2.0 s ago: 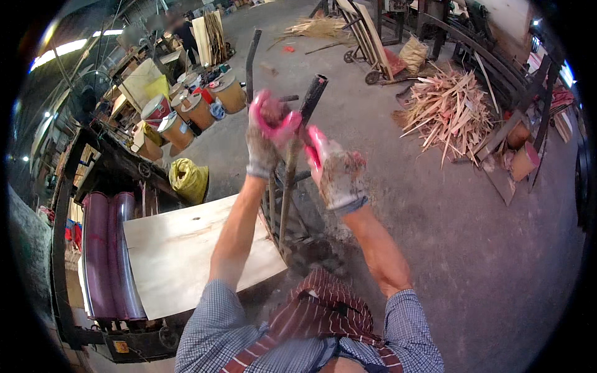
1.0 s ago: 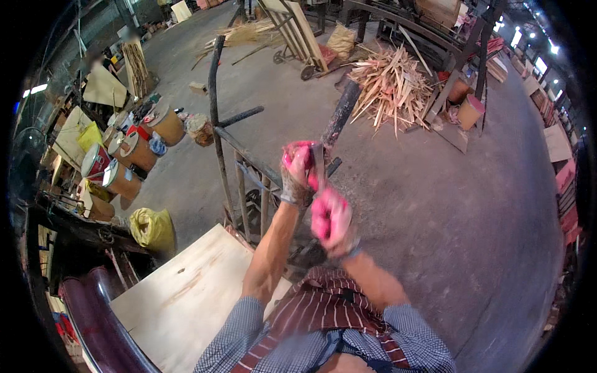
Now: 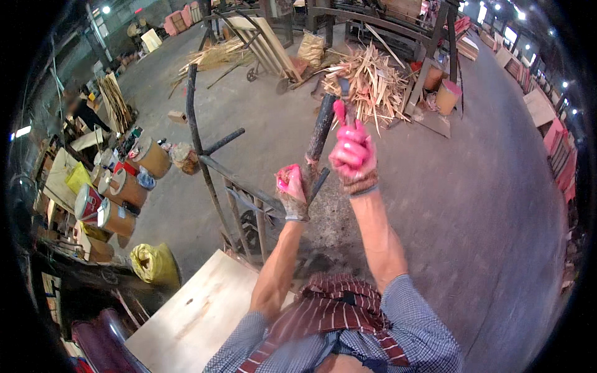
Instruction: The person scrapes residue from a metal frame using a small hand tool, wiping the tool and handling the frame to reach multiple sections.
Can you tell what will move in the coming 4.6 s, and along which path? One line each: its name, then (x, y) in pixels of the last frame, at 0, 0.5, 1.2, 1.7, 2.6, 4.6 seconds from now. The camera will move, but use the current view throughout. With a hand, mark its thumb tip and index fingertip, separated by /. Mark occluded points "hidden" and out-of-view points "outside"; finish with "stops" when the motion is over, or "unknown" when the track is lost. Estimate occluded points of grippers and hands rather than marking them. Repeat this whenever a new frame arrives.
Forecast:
small metal hand scraper: (343, 126) (318, 182) (292, 216) (345, 102) (344, 123) (365, 178)
brownish wad of residue: (285, 177) (262, 200) (255, 214) (296, 200) (291, 196) (347, 197)
left hand: (294, 172)/(297, 171) (266, 187)/(264, 180) (264, 206)/(268, 205) (306, 192)/(298, 187) (288, 185)/(293, 185) (347, 189)/(348, 194)
right hand: (361, 155)/(344, 141) (332, 195)/(312, 189) (317, 215)/(311, 204) (347, 76)/(340, 85) (359, 92)/(346, 102) (361, 157)/(352, 153)

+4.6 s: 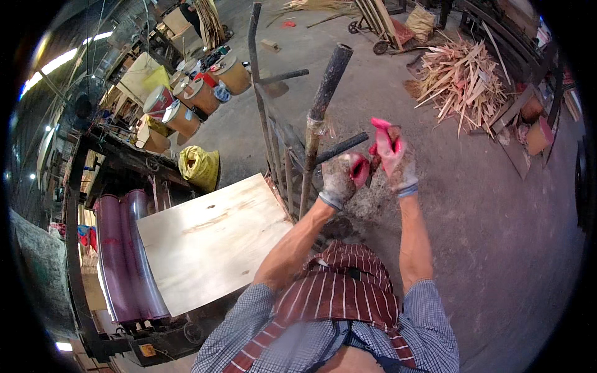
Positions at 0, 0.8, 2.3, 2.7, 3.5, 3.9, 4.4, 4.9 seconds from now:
small metal hand scraper: (378, 159) (348, 146) (386, 157) (347, 156) (351, 154) (372, 169) (375, 215) (452, 235)
left hand: (360, 161)/(360, 167) (282, 127)/(279, 112) (358, 159)/(348, 163) (352, 188)/(351, 183) (325, 132)/(332, 114) (318, 146)/(325, 145) (360, 185)/(364, 180) (370, 188)/(375, 192)
right hand: (380, 134)/(377, 126) (334, 119)/(332, 120) (392, 120)/(383, 122) (336, 131)/(342, 136) (331, 126)/(334, 131) (362, 143)/(361, 150) (369, 184)/(365, 194) (458, 206)/(449, 206)

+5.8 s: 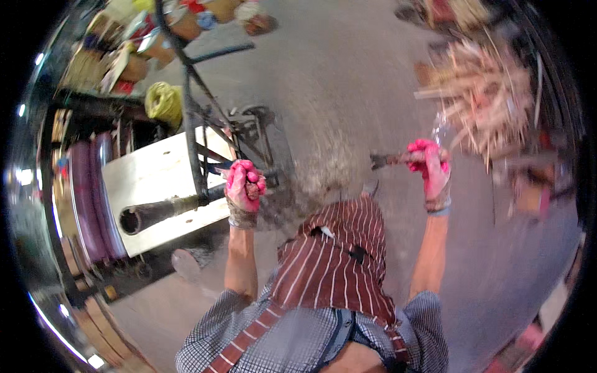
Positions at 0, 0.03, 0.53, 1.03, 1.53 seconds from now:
small metal hand scraper: (406, 159) (400, 154) (220, 128) (189, 93) outside
brownish wad of residue: (252, 189) (247, 190) (203, 138) (160, 118) (172, 145)
left hand: (237, 166)/(246, 165) (232, 168)/(242, 167) (177, 127)/(198, 118) (151, 110)/(157, 106) (154, 141)/(158, 133)
right hand: (431, 146)/(419, 142) (425, 142)/(413, 138) (202, 111)/(210, 118) (162, 84)/(171, 89) unknown

